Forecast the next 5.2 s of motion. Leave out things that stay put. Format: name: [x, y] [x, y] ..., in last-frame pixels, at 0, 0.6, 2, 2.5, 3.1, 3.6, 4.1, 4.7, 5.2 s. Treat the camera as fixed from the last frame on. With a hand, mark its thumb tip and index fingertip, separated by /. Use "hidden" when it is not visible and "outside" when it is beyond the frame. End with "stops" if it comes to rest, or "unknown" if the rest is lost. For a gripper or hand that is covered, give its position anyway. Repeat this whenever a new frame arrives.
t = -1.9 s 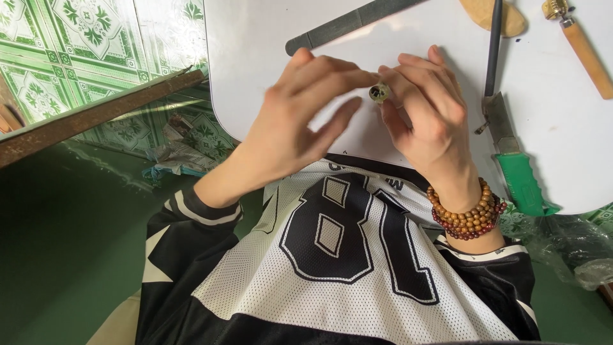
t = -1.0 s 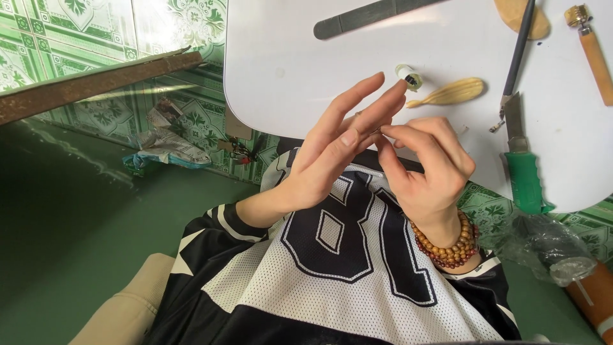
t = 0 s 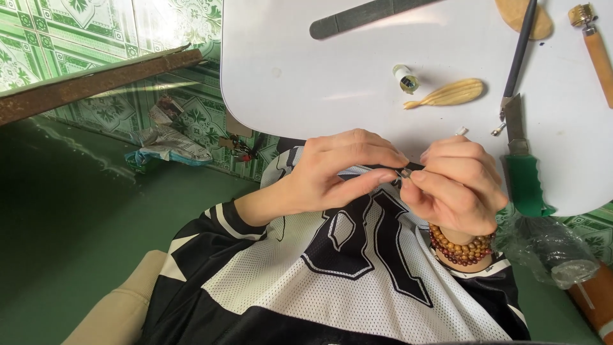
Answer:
small white and clear lighter: [405, 79] [405, 79] [417, 91] [414, 94] [415, 95] [415, 94] [406, 94] [402, 101] [403, 99]
black pen-shaped craft knife: [519, 54] [519, 54] [519, 54] [519, 54] [519, 54] [519, 54] [519, 54] [519, 54] [578, 88]
tiny metal spring: [404, 173] [407, 155] [425, 109] [425, 110] [425, 111] [426, 104] hidden hidden hidden
left hand: [388, 179]/[401, 162] [396, 157]/[399, 151] [411, 99]/[419, 88] [408, 102]/[416, 89] [408, 102]/[419, 88] [408, 103]/[416, 87] [400, 107]/[405, 84] [394, 112]/[405, 92] [396, 106]/[405, 90]
right hand: [407, 184]/[418, 172] [414, 158]/[418, 147] [431, 108]/[433, 110] [430, 108]/[433, 109] [431, 110]/[435, 110] [428, 105]/[433, 101] [433, 109]/[425, 105] [522, 65]/[531, 55] [578, 88]/[584, 70]

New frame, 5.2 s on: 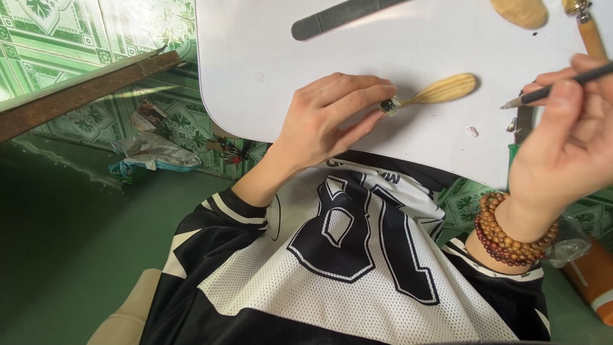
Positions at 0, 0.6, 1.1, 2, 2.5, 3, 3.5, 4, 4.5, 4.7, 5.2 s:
small white and clear lighter: [390, 103] [394, 100] [394, 103] [399, 104] [403, 106] stops
black pen-shaped craft knife: [570, 83] [499, 163] [492, 152] [490, 163] [488, 167] [489, 163] [499, 152] [502, 152] [496, 160] stops
right hand: [571, 83]/[576, 64] [477, 151]/[499, 141] [466, 142]/[487, 134] [455, 150]/[485, 139] [452, 149]/[483, 144] [462, 150]/[488, 144] [469, 136]/[494, 134] [468, 135]/[493, 132] [461, 144]/[489, 137] [466, 148]/[497, 143] [466, 148]/[497, 142]

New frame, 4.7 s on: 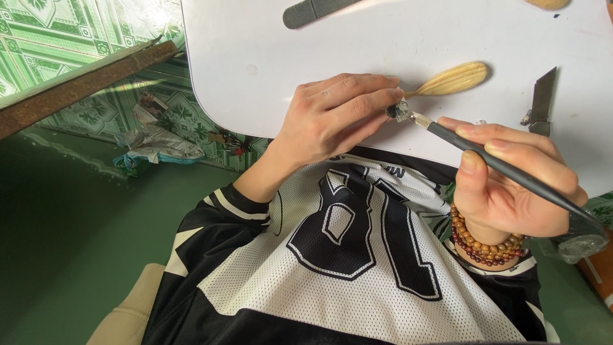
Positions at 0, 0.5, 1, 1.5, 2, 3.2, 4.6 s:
right hand: [468, 149]/[502, 146] [468, 150]/[502, 145] [463, 147]/[493, 139] [465, 149]/[496, 140] [468, 148]/[500, 145] [459, 150]/[486, 143] [458, 151]/[488, 148]

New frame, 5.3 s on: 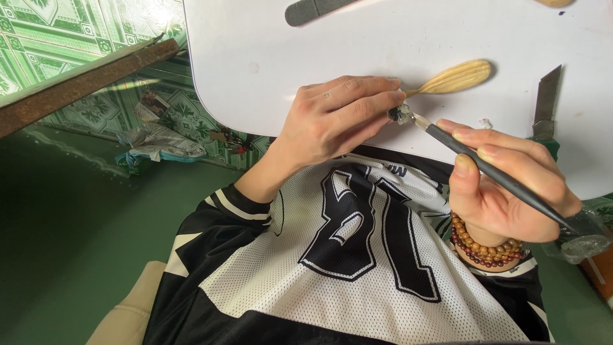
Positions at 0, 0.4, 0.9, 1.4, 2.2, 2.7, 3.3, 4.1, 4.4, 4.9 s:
small white and clear lighter: [400, 109] [398, 110] [390, 108] [384, 101] [411, 122] [417, 152] [399, 132] [379, 116] [372, 88] [376, 86]
black pen-shaped craft knife: [493, 172] [502, 168] [549, 91] [537, 43] stops
tiny metal spring: hidden hidden hidden hidden hidden hidden hidden [337, 137] [334, 111] [359, 139]
left hand: [389, 114]/[400, 96] [388, 114]/[396, 96] [386, 121]/[390, 98] [370, 98]/[369, 52] [366, 110]/[385, 70] [364, 147]/[384, 122] [362, 138]/[374, 119] [318, 143]/[328, 133] [323, 119]/[331, 109] [331, 140]/[340, 133]
right hand: [460, 155]/[489, 150] [469, 152]/[498, 143] [513, 67]/[519, 96] [487, 69]/[523, 59] [413, 128]/[421, 107] [418, 154]/[433, 136] [407, 132]/[413, 120] [372, 111]/[384, 101] [370, 84]/[368, 74] [371, 144]/[384, 133]

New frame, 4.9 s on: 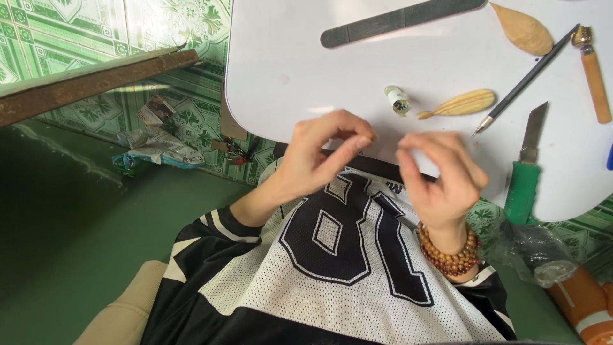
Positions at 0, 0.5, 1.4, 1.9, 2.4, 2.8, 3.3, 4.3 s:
small white and clear lighter: [397, 100] [397, 100] [397, 100] [397, 100] [397, 100] [397, 100] [397, 100] [414, 138]
tiny metal spring: [390, 140] [401, 163] [411, 174] [411, 164] [412, 156] [412, 162] [410, 164] hidden
left hand: [365, 139]/[372, 135] [396, 161]/[403, 160] [408, 173]/[416, 168] [405, 167]/[411, 167] [408, 165]/[412, 162] [407, 166]/[411, 164] [402, 167]/[406, 166] [406, 142]/[425, 123]
right hand: [395, 148]/[406, 140] [402, 167]/[406, 160] [412, 168]/[418, 168] [409, 166]/[418, 159] [418, 156]/[418, 154] [413, 162]/[420, 154] [417, 161]/[417, 159] [433, 140]/[431, 141]

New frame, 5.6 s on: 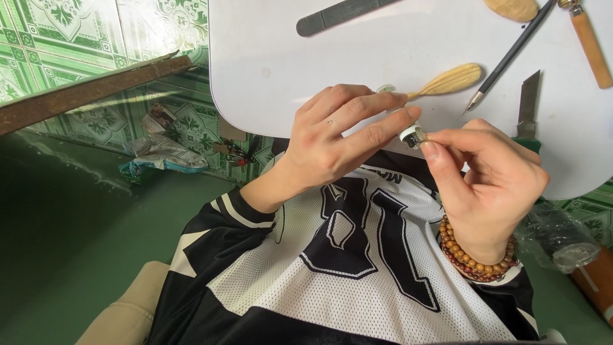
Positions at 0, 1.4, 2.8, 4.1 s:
small white and clear lighter: [401, 117] [407, 152] [388, 124] [391, 108]
left hand: [399, 127]/[413, 110] [399, 157]/[411, 129] [383, 130]/[392, 105] [388, 115]/[395, 92]
right hand: [428, 135]/[431, 140] [430, 151]/[434, 137] [431, 118]/[430, 106] [392, 115]/[392, 114]

